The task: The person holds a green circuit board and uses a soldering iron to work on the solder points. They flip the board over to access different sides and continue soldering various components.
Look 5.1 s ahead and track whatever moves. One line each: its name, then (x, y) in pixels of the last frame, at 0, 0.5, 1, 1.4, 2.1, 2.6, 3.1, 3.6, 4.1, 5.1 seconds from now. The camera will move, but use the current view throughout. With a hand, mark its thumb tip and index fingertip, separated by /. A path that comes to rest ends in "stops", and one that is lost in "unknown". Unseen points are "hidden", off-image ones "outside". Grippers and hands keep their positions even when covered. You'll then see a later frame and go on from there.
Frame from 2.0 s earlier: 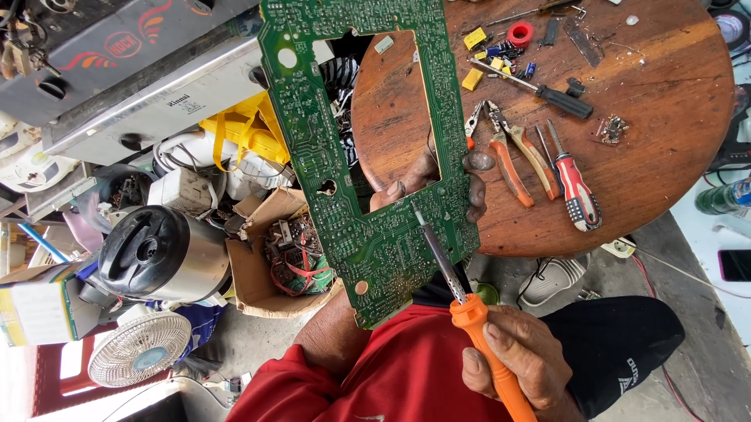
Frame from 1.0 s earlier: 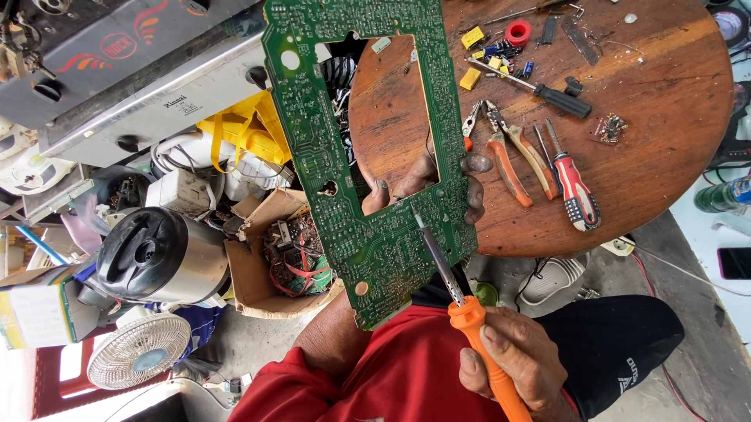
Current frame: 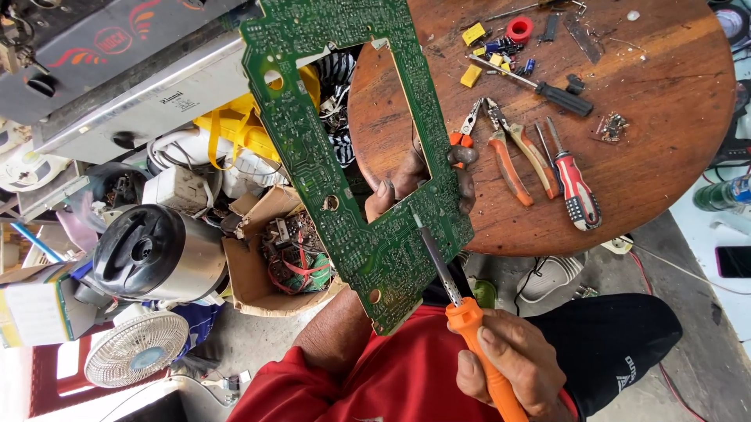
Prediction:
green circuit board with rectangular cutout: (381, 230) (381, 224) (492, 219) (488, 200) (485, 196) (490, 195) (484, 196) (451, 175) (424, 193) (421, 194)
orange-handled soldering iron: (465, 318) (466, 320) (571, 225) (566, 198) (546, 195) (554, 197) (548, 203) (522, 195) (479, 254) (471, 250)
left hand: (390, 189)/(448, 145) (390, 184)/(449, 137) (437, 179)/(426, 125) (456, 189)/(459, 160) (461, 194)/(472, 183) (470, 190)/(474, 179) (467, 193)/(466, 182) (442, 179)/(443, 172) (412, 193)/(413, 189) (415, 178)/(414, 189)
right hand: (465, 351)/(485, 335) (470, 355)/(492, 338) (509, 271)/(561, 244) (525, 229)/(555, 216) (511, 219)/(533, 208) (518, 220)/(541, 210) (507, 226)/(531, 217) (488, 241)/(516, 209) (471, 288)/(479, 261) (473, 273)/(481, 255)

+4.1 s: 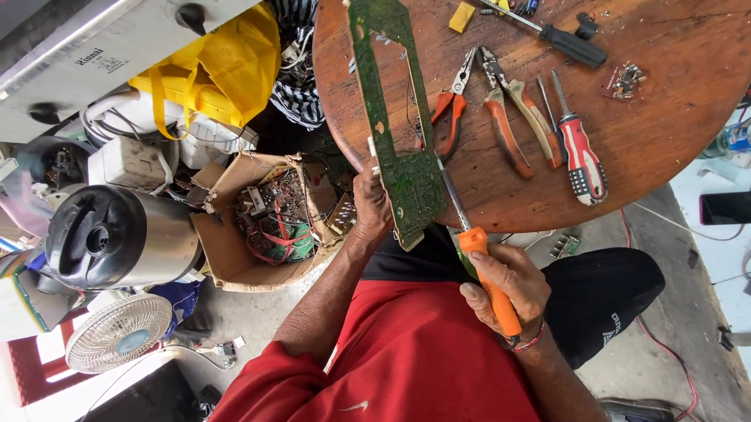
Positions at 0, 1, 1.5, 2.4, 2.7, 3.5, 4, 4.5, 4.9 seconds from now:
green circuit board with rectangular cutout: (408, 168) (405, 174) (405, 171) (403, 177) (402, 173) (464, 148) (487, 144) (488, 150) (482, 197)
orange-handled soldering iron: (474, 244) (465, 241) (465, 240) (465, 239) (446, 215) (519, 162) (530, 238) (532, 248) (508, 298)
left hand: (395, 168)/(396, 163) (397, 156)/(397, 169) (405, 156)/(399, 164) (429, 188)/(409, 150) (425, 203)/(406, 153) (450, 161)/(450, 158) (448, 161)/(444, 157) (419, 167)/(413, 144) (451, 190)/(424, 129)
right hand: (466, 282)/(474, 253) (468, 267)/(476, 245) (468, 267)/(477, 246) (472, 263)/(477, 241) (422, 260)/(440, 228) (479, 216)/(529, 186) (505, 196)/(537, 176) (504, 213)/(546, 193) (472, 260)/(518, 238)

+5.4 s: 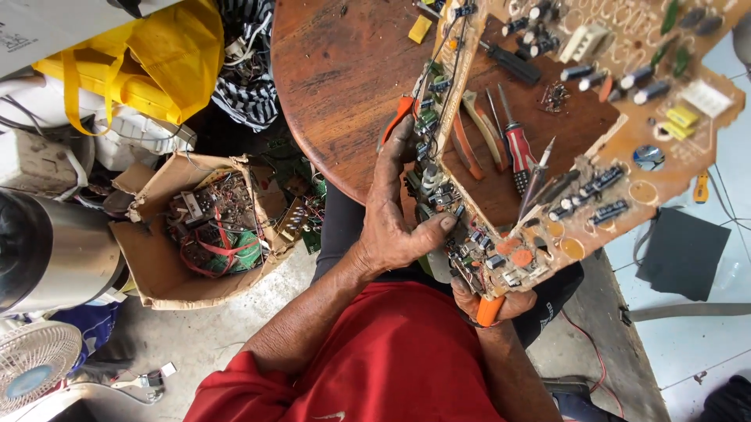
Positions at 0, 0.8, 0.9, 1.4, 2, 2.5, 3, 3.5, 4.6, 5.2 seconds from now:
green circuit board with rectangular cutout: (481, 229) (459, 231) (454, 227) (489, 274) (439, 195) (415, 206) (388, 184) (385, 186) (372, 177) (372, 176)
orange-handled soldering iron: (507, 252) (469, 305) (463, 302) (526, 284) (473, 274) (474, 275) (471, 301) (459, 306) stops
left hand: (451, 218)/(402, 126) (387, 186)/(393, 116) (388, 181)/(398, 115) (426, 255)/(422, 140) (421, 187)/(437, 145) (418, 165)/(456, 134) (447, 169)/(492, 175) (433, 154)/(479, 166) (364, 157)/(393, 156) (360, 161)/(390, 155)
right hand: (474, 274)/(483, 243) (492, 282)/(463, 277) (492, 283)/(461, 283) (518, 315)/(495, 335) (427, 296)/(450, 288) (419, 328)/(467, 308) (463, 350)/(478, 322) (449, 342)/(474, 329) (453, 345)/(474, 330) (455, 345)/(475, 326)

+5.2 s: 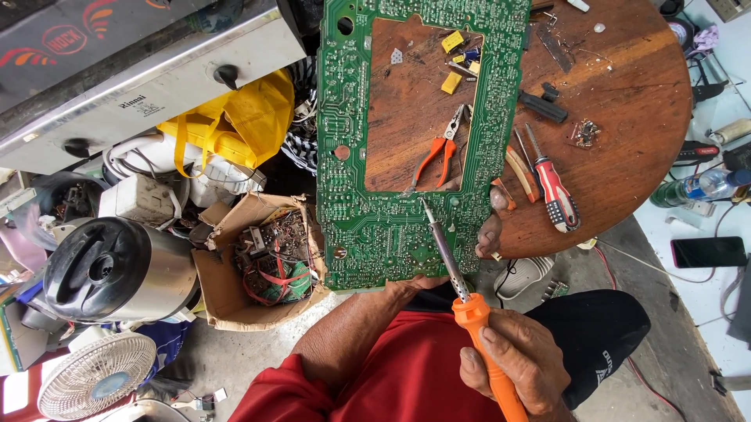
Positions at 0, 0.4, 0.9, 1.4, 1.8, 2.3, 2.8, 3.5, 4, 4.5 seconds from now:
green circuit board with rectangular cutout: (405, 206) (405, 202) (406, 207) (401, 210) (389, 240) (385, 227) stops
left hand: (394, 193)/(421, 187) (392, 196)/(420, 187) (392, 197)/(424, 184) (416, 184)/(459, 161) (412, 187)/(434, 171) (413, 195)/(460, 167) (398, 203)/(463, 164) (424, 199)/(465, 171) (407, 200)/(464, 171) (415, 201)/(464, 169)

